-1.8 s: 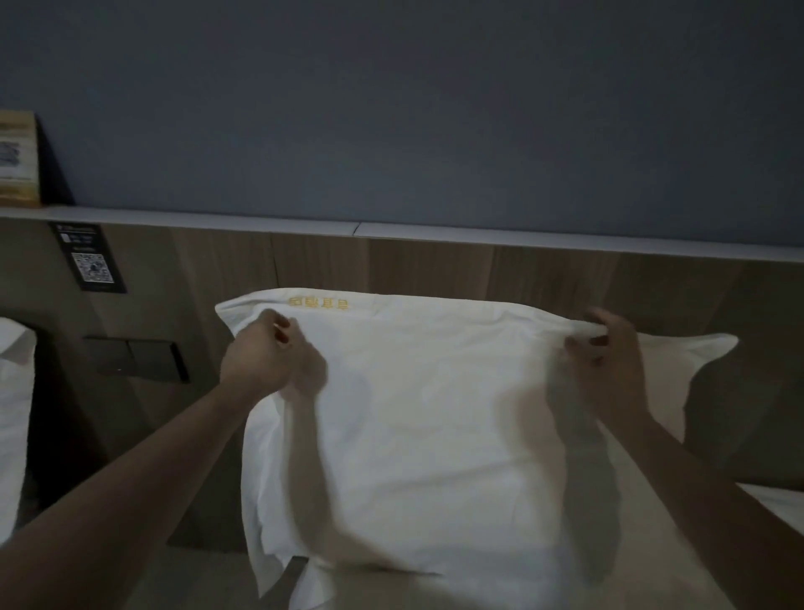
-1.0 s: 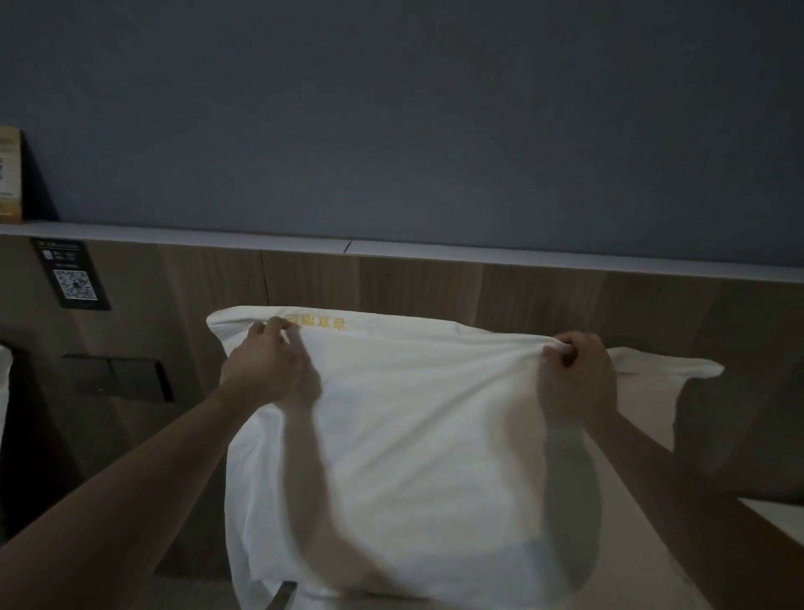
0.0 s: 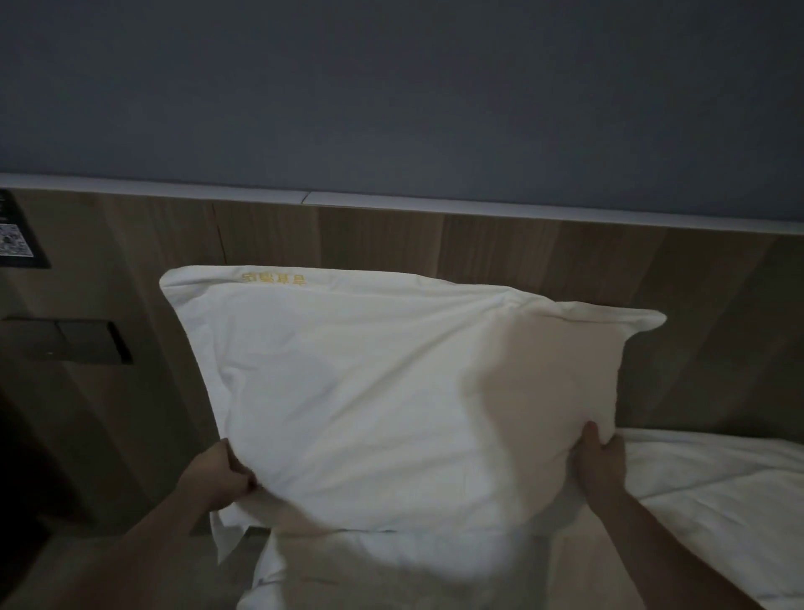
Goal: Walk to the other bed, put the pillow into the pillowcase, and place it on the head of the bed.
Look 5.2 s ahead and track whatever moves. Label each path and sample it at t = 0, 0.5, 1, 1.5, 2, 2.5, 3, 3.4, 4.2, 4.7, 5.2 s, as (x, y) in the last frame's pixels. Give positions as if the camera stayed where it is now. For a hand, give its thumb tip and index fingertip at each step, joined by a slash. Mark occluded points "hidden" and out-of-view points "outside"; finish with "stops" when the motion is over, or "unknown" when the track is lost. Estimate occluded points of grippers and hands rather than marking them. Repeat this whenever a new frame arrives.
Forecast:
left hand: (253, 490)/(238, 464) (239, 500)/(231, 480) (231, 502)/(182, 523) (178, 535)/(155, 542) (253, 303)/(240, 281) (256, 321)/(256, 312) (258, 389)/(263, 357) outside/(127, 577) outside outside unknown
right hand: (584, 419)/(591, 439) (578, 438)/(592, 446) (505, 477)/(542, 443) (462, 496)/(484, 441) (503, 327)/(527, 301) (538, 307)/(535, 312) (475, 355)/(488, 326) (307, 518)/(301, 490) (145, 534)/(157, 500) outside unknown

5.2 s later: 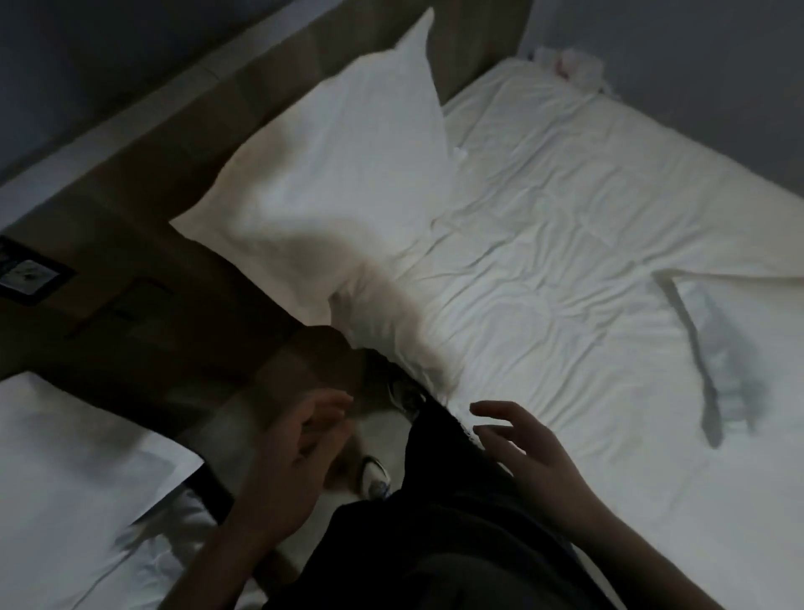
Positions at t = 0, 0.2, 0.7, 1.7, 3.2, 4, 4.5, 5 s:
left hand: (348, 426)/(353, 403) (408, 471)/(414, 450) (635, 561)/(641, 550) outside outside outside outside outside
right hand: (481, 431)/(470, 410) (537, 496)/(528, 471) outside/(789, 601) outside outside outside outside outside

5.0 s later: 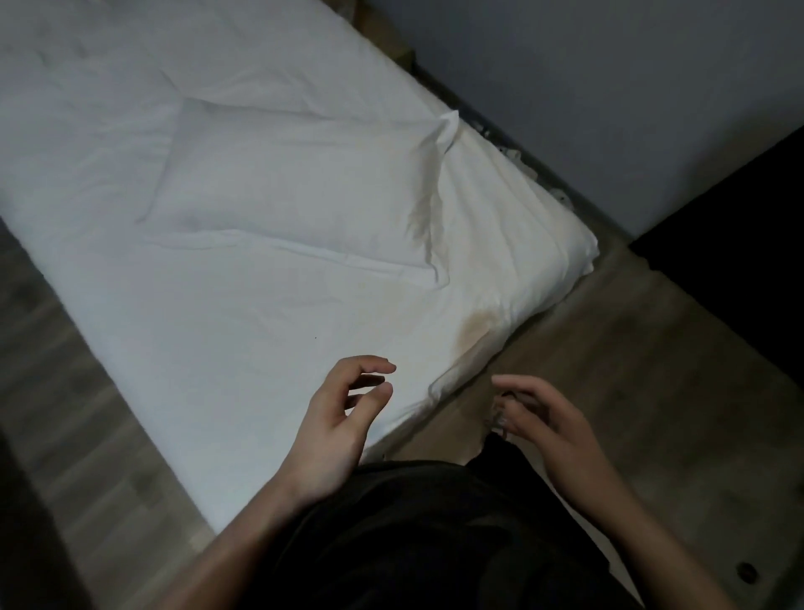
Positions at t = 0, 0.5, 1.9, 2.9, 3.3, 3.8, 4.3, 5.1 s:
left hand: (382, 386)/(395, 371) (551, 284)/(544, 270) (688, 137)/(672, 133) outside outside outside (470, 24)/(462, 27) (398, 108)/(419, 131)
right hand: (502, 397)/(494, 380) (644, 255)/(625, 243) (783, 35)/(739, 61) outside outside outside outside outside

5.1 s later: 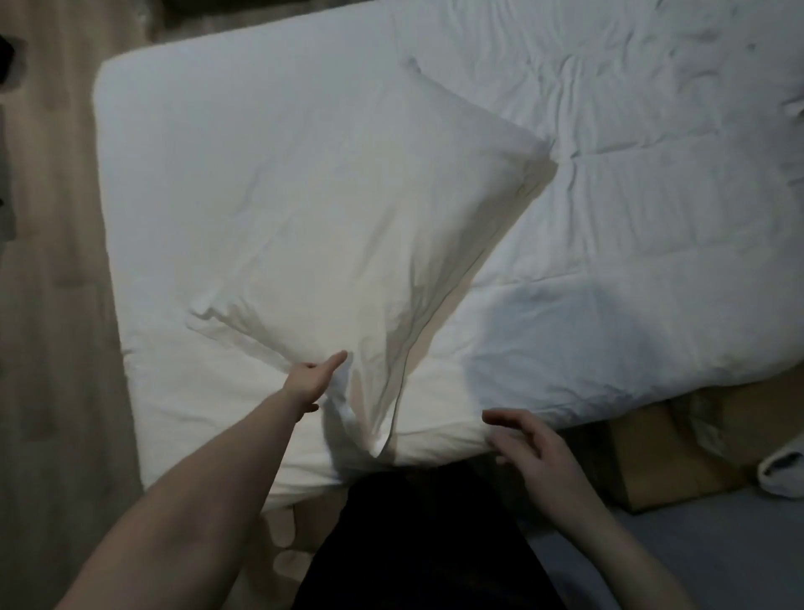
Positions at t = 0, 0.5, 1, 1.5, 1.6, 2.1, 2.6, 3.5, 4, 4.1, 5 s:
white pillow with yellow lettering: (371, 245) (378, 248) (407, 340) (493, 374) (497, 377) (553, 380) (667, 333) (802, 315) outside outside outside
left hand: (349, 349)/(333, 371) (341, 348)/(331, 367) (423, 444)/(407, 487) (488, 274)/(514, 220) (503, 284)/(558, 230) (574, 249)/(565, 242) (771, 234)/(765, 248) outside/(802, 144) outside outside outside
right hand: (492, 434)/(484, 418) (463, 376)/(460, 369) (463, 360)/(464, 360) (541, 378)/(524, 363) (559, 400)/(545, 391) (683, 420)/(668, 419) outside outside outside outside outside

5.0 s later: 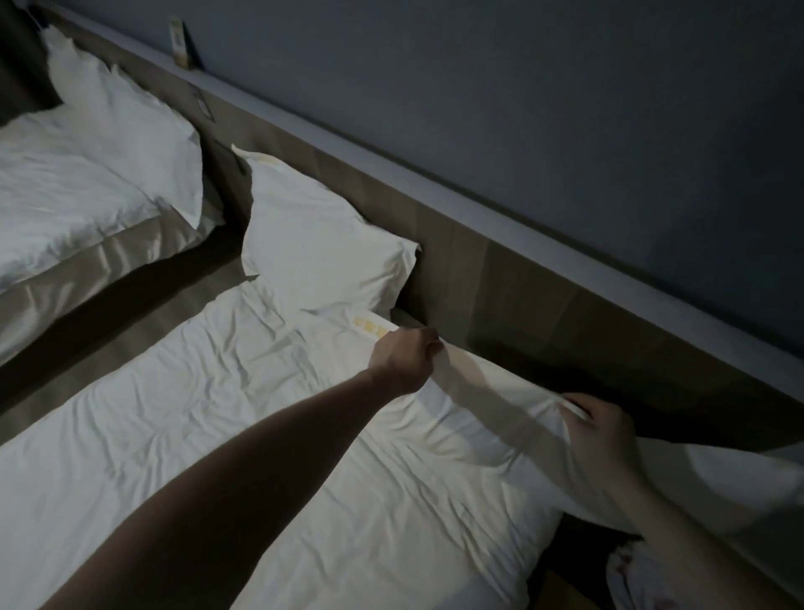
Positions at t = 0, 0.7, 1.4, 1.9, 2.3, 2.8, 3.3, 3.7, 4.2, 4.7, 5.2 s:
white pillow with yellow lettering: (521, 434) (537, 387) (548, 391) (554, 398) (555, 402) (548, 403) (524, 394) (526, 397) (531, 395) (552, 405) (563, 404)
left hand: (437, 342)/(432, 348) (494, 295)/(495, 297) (488, 333)/(463, 352) (473, 332)/(477, 353) (481, 345)/(484, 362) (457, 353)/(459, 369) (418, 386)/(412, 376) (418, 384)/(407, 380) (457, 329)/(458, 303) (505, 344)/(516, 320) (522, 318)/(524, 315)
right hand: (561, 405)/(555, 405) (590, 357)/(586, 359) (663, 425)/(683, 439) (702, 432)/(693, 456) (624, 412)/(633, 403) (559, 381)/(559, 373) (494, 346)/(497, 347) (496, 348)/(498, 346) (557, 383)/(561, 366) (637, 417)/(642, 411) (662, 406)/(655, 410)

